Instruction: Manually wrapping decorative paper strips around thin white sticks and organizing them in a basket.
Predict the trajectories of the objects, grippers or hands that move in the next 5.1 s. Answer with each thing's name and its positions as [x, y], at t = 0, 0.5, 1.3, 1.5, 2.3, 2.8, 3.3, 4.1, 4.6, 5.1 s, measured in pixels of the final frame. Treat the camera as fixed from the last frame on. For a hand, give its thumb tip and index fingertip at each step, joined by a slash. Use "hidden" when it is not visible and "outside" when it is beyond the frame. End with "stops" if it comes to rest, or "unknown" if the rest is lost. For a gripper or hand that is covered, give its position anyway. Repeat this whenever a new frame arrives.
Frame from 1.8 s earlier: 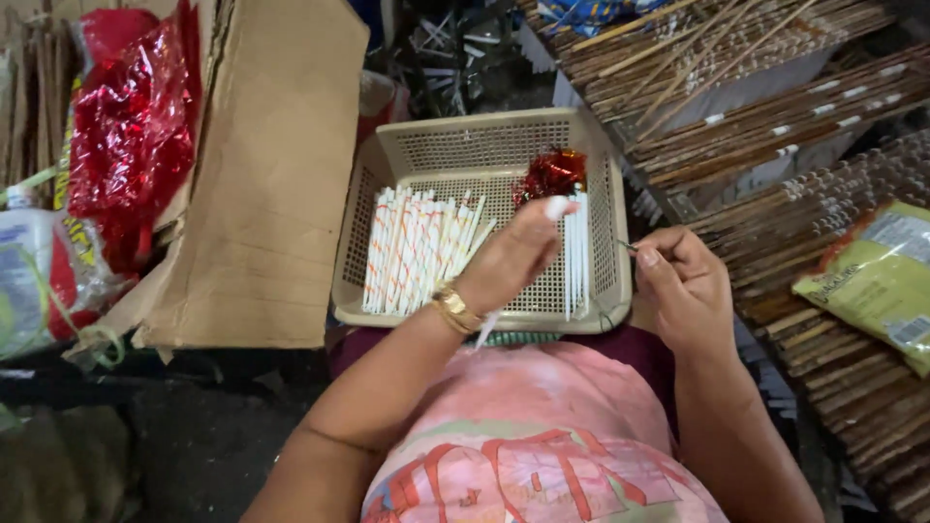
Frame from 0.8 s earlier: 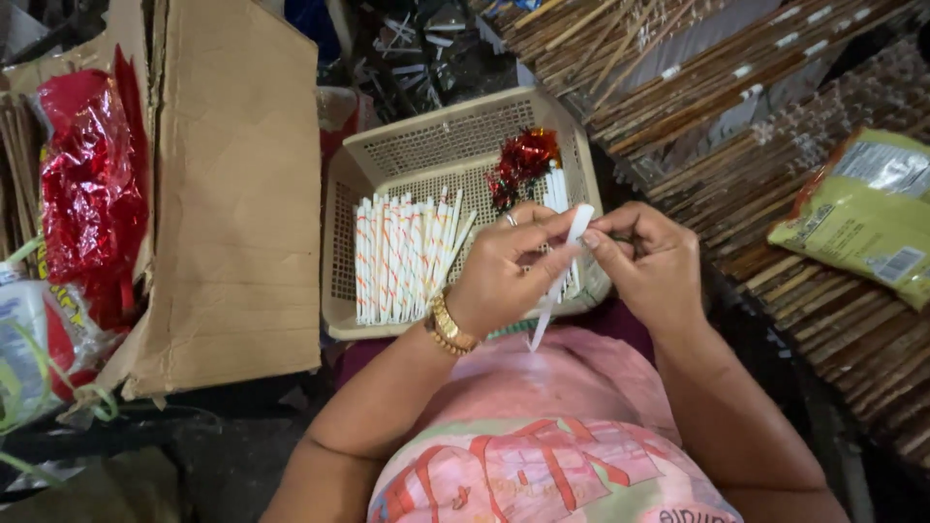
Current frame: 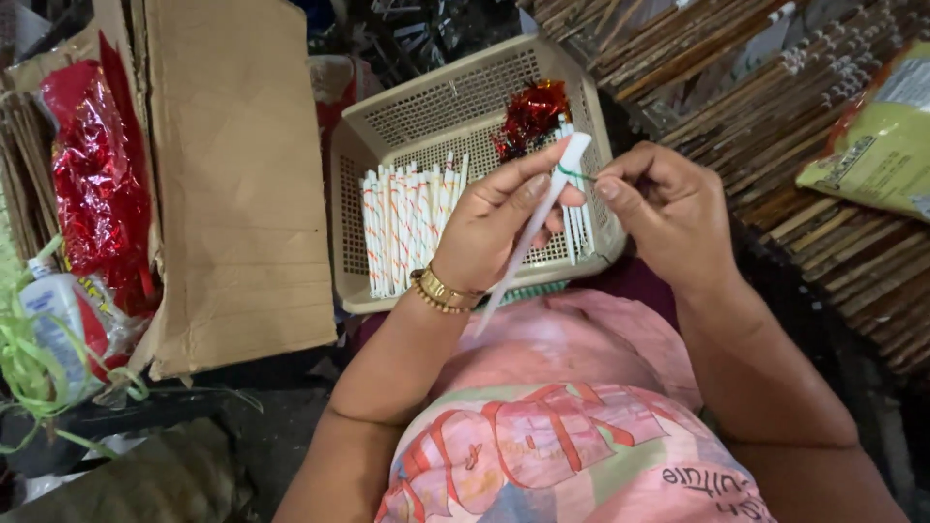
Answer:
thin white stick: [532, 230] [530, 243] [498, 201] [519, 179] [512, 150] [478, 145] [420, 154] [407, 166] [425, 167] [387, 203]
green foil strip: [574, 174] [573, 179] [481, 164] [511, 154] [517, 156] [506, 171] [456, 171] [456, 181] [495, 193] [614, 174]
left hand: [544, 183]/[563, 146] [554, 205]/[564, 169] [441, 129]/[479, 99] [528, 167]/[517, 132] [528, 188]/[511, 130] [536, 201]/[518, 150] [529, 208]/[508, 154] [519, 205]/[515, 161] [542, 215]/[543, 186] [411, 247]/[405, 254]
right hand: [602, 174]/[602, 179] [597, 177]/[599, 177] [527, 227]/[530, 232] [542, 203]/[550, 207] [547, 208]/[554, 210] [553, 193]/[554, 194] [553, 209]/[573, 209] [544, 213]/[562, 220] [565, 205]/[569, 223] [858, 188]/[876, 180]

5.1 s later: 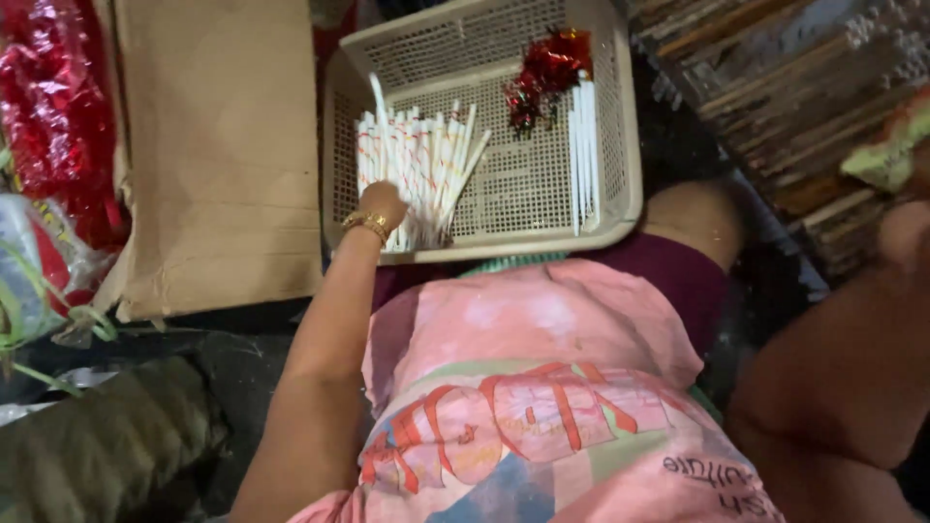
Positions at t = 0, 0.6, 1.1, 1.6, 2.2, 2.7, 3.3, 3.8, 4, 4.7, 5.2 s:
thin white stick: hidden [579, 171] [547, 172] [569, 120] [558, 162] [594, 186] [589, 192] [576, 194] [568, 204] [536, 151] [574, 94]
green foil strip: [665, 135] [891, 121] [785, 95] [703, 107] [658, 130] [633, 149] [626, 149] [627, 130] [626, 129] [541, 123] [576, 78]
left hand: [409, 196]/[401, 203] [568, 195]/[567, 179] [556, 187]/[547, 167] [581, 138]/[572, 106] [568, 120]/[596, 87] [621, 155]/[627, 110] [613, 172]/[627, 126] [609, 153]/[627, 109] [609, 155]/[624, 109] [510, 50]/[552, 10] [574, 110]/[570, 64]
right hand: [899, 182]/[921, 175] outside/[902, 124] [831, 92]/[809, 101] [723, 104]/[716, 121] [671, 130]/[665, 124] [642, 135]/[646, 130] [630, 145]/[648, 137] [643, 122]/[640, 121] [643, 120]/[640, 120] [573, 166]/[575, 172] [598, 154]/[596, 158]

